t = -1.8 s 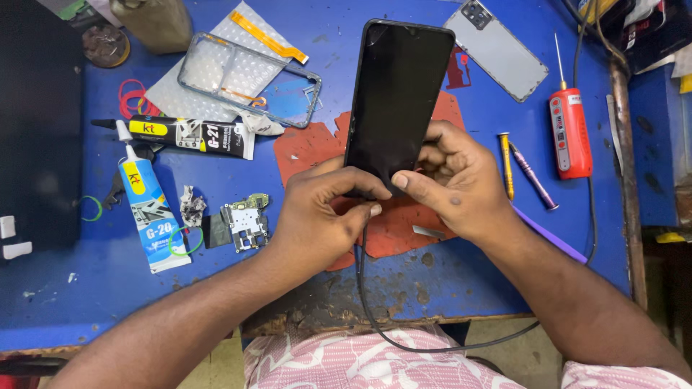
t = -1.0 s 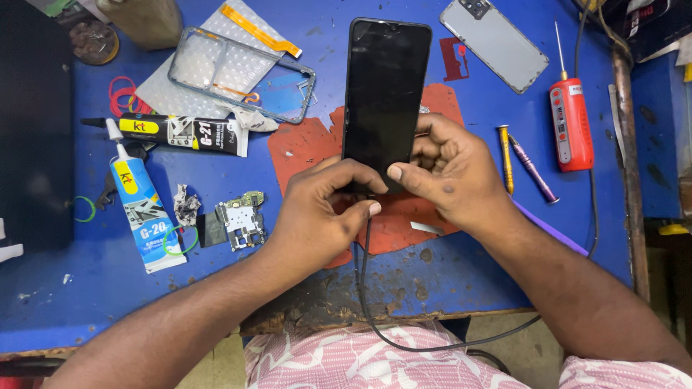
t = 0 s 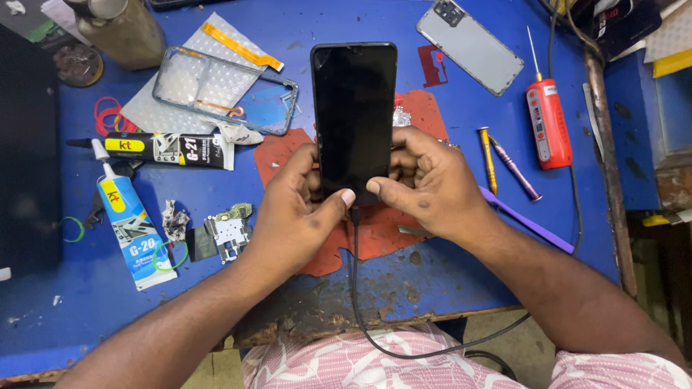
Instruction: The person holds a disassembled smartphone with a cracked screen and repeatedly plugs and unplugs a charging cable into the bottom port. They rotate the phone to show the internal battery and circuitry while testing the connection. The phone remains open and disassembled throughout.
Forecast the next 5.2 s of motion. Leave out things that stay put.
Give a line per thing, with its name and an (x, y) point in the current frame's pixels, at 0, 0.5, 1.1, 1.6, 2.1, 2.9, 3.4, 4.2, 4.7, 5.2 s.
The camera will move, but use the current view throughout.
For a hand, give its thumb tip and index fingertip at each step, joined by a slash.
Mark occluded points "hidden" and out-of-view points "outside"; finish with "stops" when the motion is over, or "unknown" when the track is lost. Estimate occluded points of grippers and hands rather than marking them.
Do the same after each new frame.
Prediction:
opened black smartphone: (355, 123) (353, 123) (303, 100) (301, 98) (301, 98) (302, 98) (281, 89) (281, 91) (289, 95) (291, 94)
left hand: (351, 193)/(346, 161) (353, 198)/(347, 146) (328, 176)/(313, 143) (330, 177)/(313, 135) (330, 178)/(314, 134) (327, 178)/(312, 138) (312, 163)/(292, 123) (308, 161)/(289, 118) (315, 165)/(297, 127) (317, 168)/(301, 130)
right hand: (374, 186)/(371, 146) (374, 187)/(371, 146) (376, 174)/(366, 155) (359, 209)/(354, 208) (357, 210)/(354, 206) (400, 149)/(396, 141) (419, 126)/(417, 115) (421, 125)/(418, 116) (430, 130)/(433, 117) (422, 149)/(426, 135)

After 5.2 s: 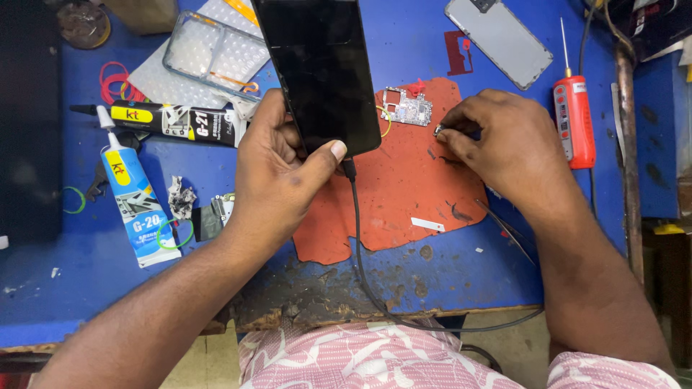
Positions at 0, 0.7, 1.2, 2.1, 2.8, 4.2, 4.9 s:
opened black smartphone: (318, 65) (320, 66) (321, 66) (322, 66) (325, 68) (339, 73) (320, 81)
small black phone speaker module: (447, 132) (458, 132) (455, 131) (461, 124) (460, 126) (467, 118) (467, 118)
left hand: (339, 146)/(325, 105) (342, 147)/(328, 107) (342, 148)/(328, 105) (343, 149)/(329, 107) (345, 150)/(331, 107) (357, 159)/(342, 115) (362, 159)/(343, 113)
right hand: (444, 136)/(449, 122) (442, 139)/(448, 122) (444, 139)/(447, 123) (442, 120)/(441, 111) (440, 123)/(440, 113) (372, 190)/(371, 187) (378, 185)/(377, 183)

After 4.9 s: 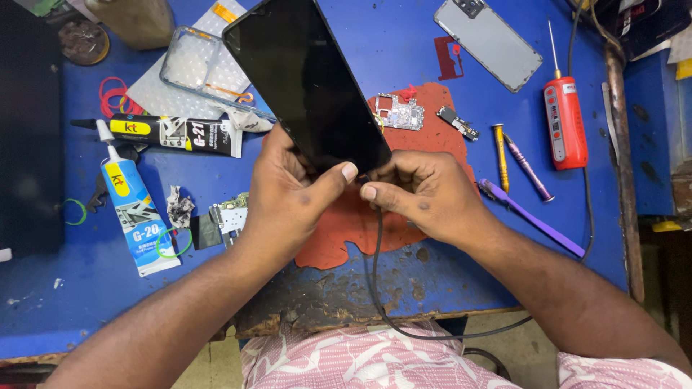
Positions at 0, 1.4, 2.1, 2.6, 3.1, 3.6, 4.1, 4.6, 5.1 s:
opened black smartphone: (307, 92) (300, 96) (295, 97) (295, 92) (289, 88) stops
black charging cable: (382, 313) (392, 310) stops
left hand: (352, 167)/(332, 122) (330, 155)/(317, 123) (350, 170)/(327, 139) (351, 167)/(328, 133) (344, 164)/(323, 124) (345, 166)/(321, 129) (346, 165)/(325, 135) stops
right hand: (369, 192)/(369, 189) (368, 201)/(381, 181) (367, 187)/(382, 182) (362, 198)/(380, 179) (370, 186)/(366, 182) stops

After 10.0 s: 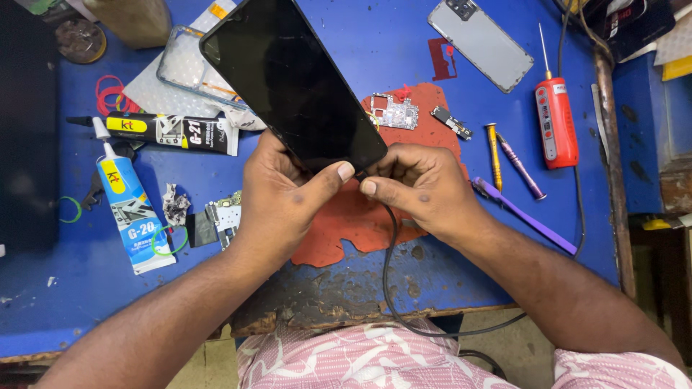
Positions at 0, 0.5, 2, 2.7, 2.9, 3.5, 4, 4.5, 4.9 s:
opened black smartphone: (293, 88) (309, 93) (276, 156) (294, 159) (297, 161) (302, 155) (320, 109) (320, 99) (325, 104)
black charging cable: (389, 307) (389, 310) (425, 301) (425, 301) (424, 301) (426, 303) (423, 310) stops
left hand: (346, 167)/(328, 133) (356, 175)/(344, 133) (329, 213)/(337, 110) (354, 217)/(348, 121) (358, 214)/(350, 125) (363, 202)/(348, 131) (341, 161)/(342, 140) (340, 161)/(341, 145) (345, 165)/(344, 146)
right hand: (368, 186)/(366, 180) (386, 167)/(381, 144) (373, 194)/(381, 171) (380, 186)/(392, 172) (382, 188)/(394, 171) (390, 186)/(398, 168) (392, 168)/(402, 152) (391, 167)/(393, 150) (396, 168)/(398, 146)

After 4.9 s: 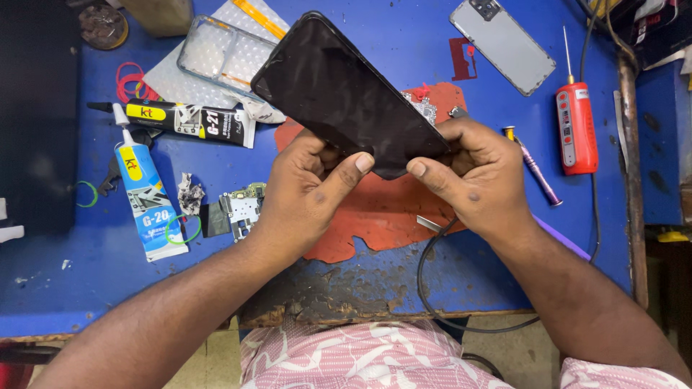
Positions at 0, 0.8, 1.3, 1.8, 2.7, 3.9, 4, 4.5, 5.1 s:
opened black smartphone: (348, 98) (379, 162) (383, 176) (387, 174) (383, 163) (375, 149) stops
black charging cable: (432, 310) (468, 289) (466, 283) (461, 290) (469, 290) (467, 298) stops
left hand: (366, 161)/(365, 142) (350, 172)/(331, 150) (358, 178)/(340, 163) (354, 178)/(335, 158) (341, 173)/(337, 144) (348, 159)/(322, 147) stops
right hand: (416, 167)/(419, 144) (440, 147)/(467, 147) (453, 140)/(469, 140) (452, 145)/(469, 142) (442, 160)/(458, 141) (418, 170)/(427, 154) stops

